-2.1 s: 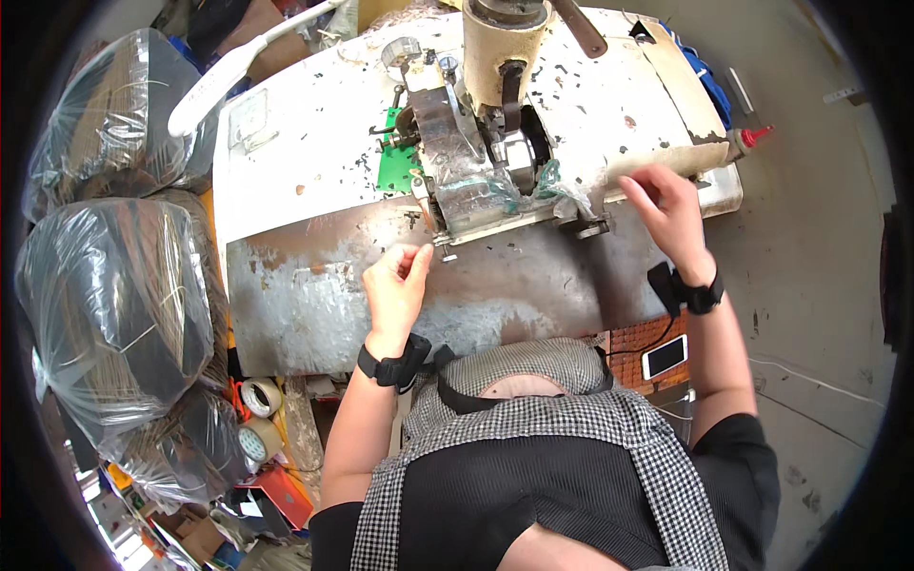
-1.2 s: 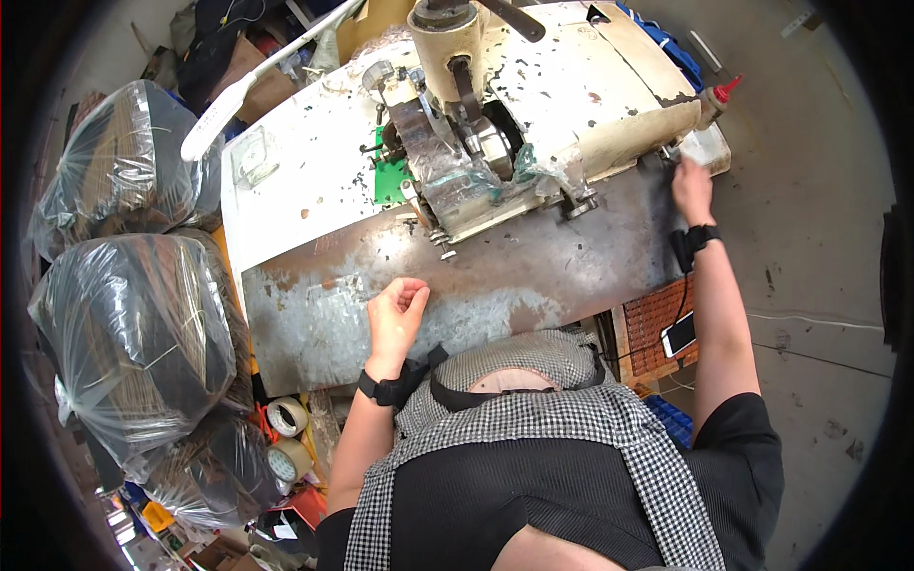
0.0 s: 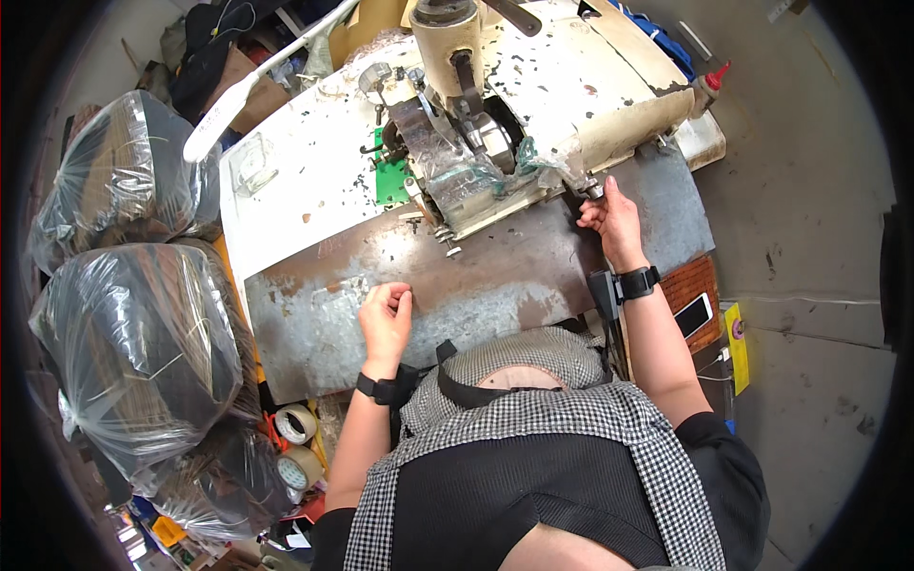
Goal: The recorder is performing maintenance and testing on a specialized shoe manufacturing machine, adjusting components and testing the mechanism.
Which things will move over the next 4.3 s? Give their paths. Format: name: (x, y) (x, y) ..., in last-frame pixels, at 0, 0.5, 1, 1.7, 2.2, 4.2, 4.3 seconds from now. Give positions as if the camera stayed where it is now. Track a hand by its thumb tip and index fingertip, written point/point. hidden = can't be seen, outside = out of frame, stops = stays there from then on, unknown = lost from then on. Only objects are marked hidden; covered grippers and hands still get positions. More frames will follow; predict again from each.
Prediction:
left hand: (405, 293)/(403, 288) (407, 269)/(405, 262) (412, 273)/(408, 265) stops
right hand: (608, 179)/(592, 194) (610, 182)/(610, 182) (585, 203)/(599, 180) (586, 197)/(602, 181) (591, 195)/(604, 179) (587, 203)/(603, 190) (584, 206)/(601, 191)

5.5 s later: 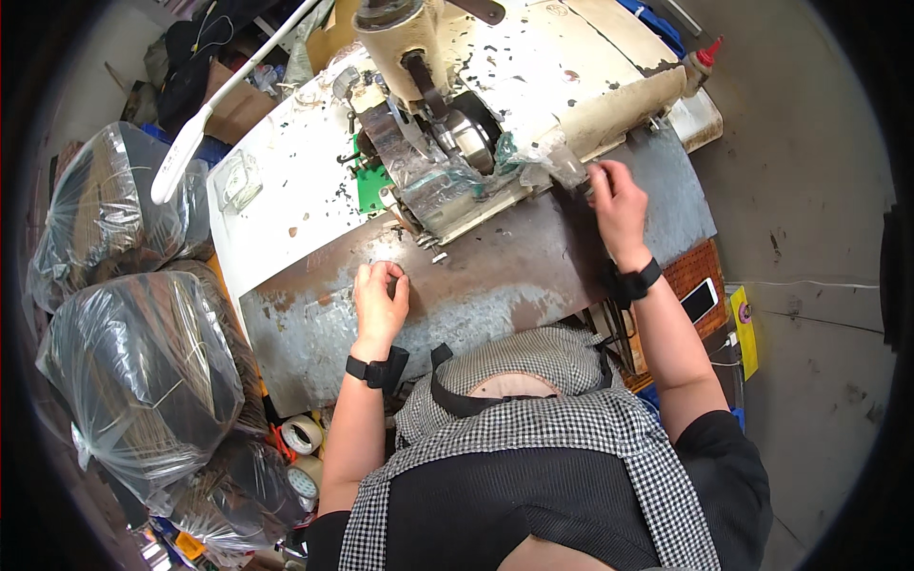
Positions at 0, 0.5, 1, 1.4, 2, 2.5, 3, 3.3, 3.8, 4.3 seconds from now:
right hand: (584, 180)/(597, 164) (567, 195)/(590, 171) (584, 171)/(589, 167) (586, 163)/(571, 181) (568, 185)/(594, 184) (581, 165)/(590, 181) (540, 177)/(532, 191) (527, 188)/(541, 177) (525, 184)/(532, 176) (525, 187)/(538, 184)

